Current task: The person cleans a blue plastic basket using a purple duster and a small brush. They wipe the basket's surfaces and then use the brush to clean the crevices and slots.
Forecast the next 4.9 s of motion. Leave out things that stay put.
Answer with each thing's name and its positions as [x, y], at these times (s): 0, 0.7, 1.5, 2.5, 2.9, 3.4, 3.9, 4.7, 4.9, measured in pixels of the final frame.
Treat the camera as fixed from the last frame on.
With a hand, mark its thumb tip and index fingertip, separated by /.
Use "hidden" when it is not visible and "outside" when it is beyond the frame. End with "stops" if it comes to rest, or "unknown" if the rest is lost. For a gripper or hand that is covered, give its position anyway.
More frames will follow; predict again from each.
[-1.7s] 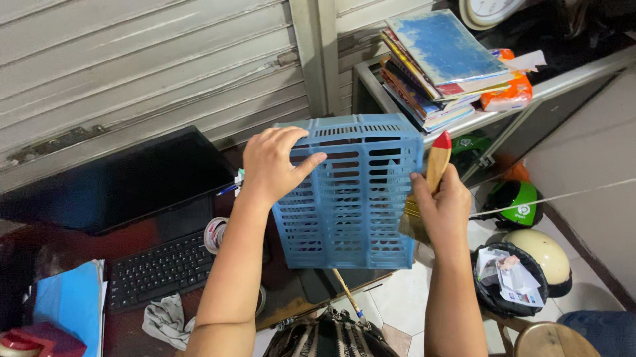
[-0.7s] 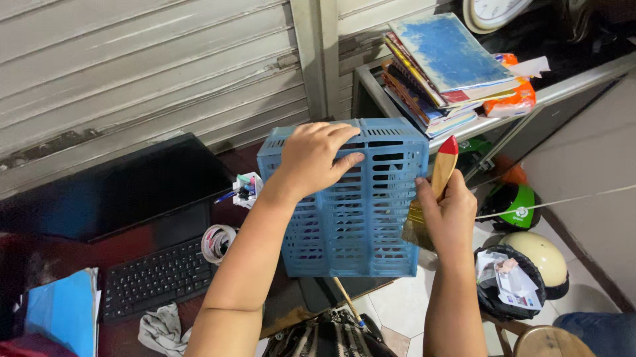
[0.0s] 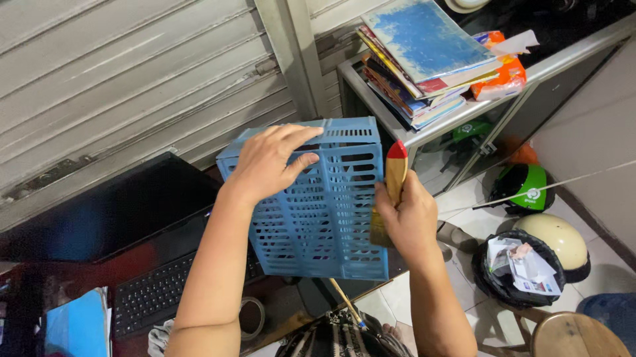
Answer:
wooden paintbrush with red tip: [391, 193] [398, 167] [380, 175] [375, 175] [379, 173] [381, 174] [383, 176] [396, 184] [394, 185]
left hand: [318, 158]/[317, 133] [332, 158]/[325, 133] [321, 157]/[324, 142] [320, 157]/[320, 151] [323, 157]/[318, 152] [322, 160]/[323, 150] [330, 167]/[317, 150] [337, 165]/[328, 154] [335, 166]/[334, 149]
right hand: [379, 185]/[392, 182] [385, 161]/[367, 139] [362, 162]/[349, 137] [350, 162]/[338, 138] [355, 156]/[343, 136] [356, 157]/[345, 139] [366, 163]/[352, 141] [380, 174]/[364, 157] [379, 177]/[363, 158]

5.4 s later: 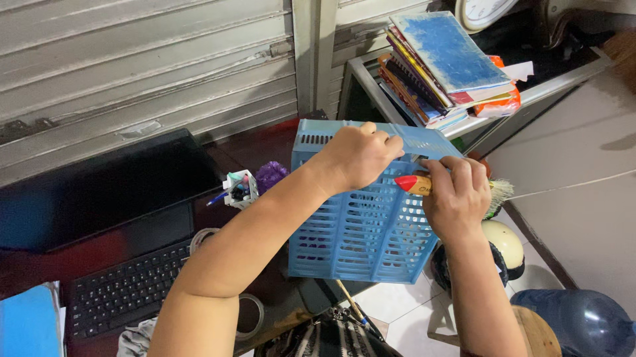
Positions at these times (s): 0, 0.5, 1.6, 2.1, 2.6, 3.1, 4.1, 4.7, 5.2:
blue slotted plastic basket: [366, 200] [364, 196] [363, 197] [369, 198] [368, 197] [362, 195] [368, 205] [376, 205] [381, 218]
wooden paintbrush with red tip: [454, 188] [455, 182] [457, 181] [463, 166] [460, 170] [458, 178] [457, 206] [465, 236] [419, 201]
left hand: [398, 156]/[386, 152] [396, 151]/[385, 146] [392, 165]/[390, 147] [404, 153]/[396, 144] [390, 157]/[393, 144] [388, 160]/[393, 148] [392, 190]/[400, 169] [401, 228]/[405, 211] [414, 249]/[388, 194]
right hand: [435, 181]/[425, 161] [432, 165]/[428, 155] [435, 176]/[426, 154] [421, 159]/[437, 139] [432, 167]/[425, 140] [435, 173]/[424, 145] [420, 189]/[416, 174] [452, 228]/[456, 205] [451, 179]/[406, 168]

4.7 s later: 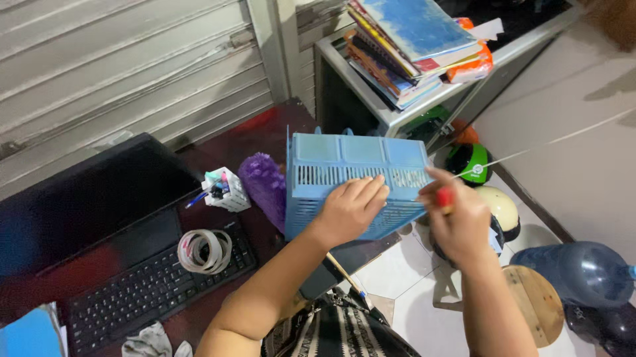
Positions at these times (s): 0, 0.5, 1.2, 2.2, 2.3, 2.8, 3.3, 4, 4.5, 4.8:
wooden paintbrush with red tip: [443, 203] [392, 173] [336, 165] [323, 164] [322, 162] [344, 171] [415, 175] [452, 189] [405, 193] [460, 152]
left hand: [382, 204]/[384, 186] [394, 222]/[363, 170] [353, 179]/[341, 169] [342, 183]/[336, 174] [342, 181]/[335, 172] [364, 198]/[346, 180] [364, 202]/[344, 163] [297, 150]/[304, 148] [307, 186]/[306, 191] [309, 195]/[308, 195]
right hand: [429, 197]/[431, 174] [418, 146]/[377, 143] [360, 160]/[372, 108] [459, 135]/[444, 58] [428, 142]/[424, 75] [365, 190]/[374, 150] [433, 189]/[427, 172] [442, 203]/[449, 186] [402, 191]/[411, 181] [454, 138]/[462, 142]

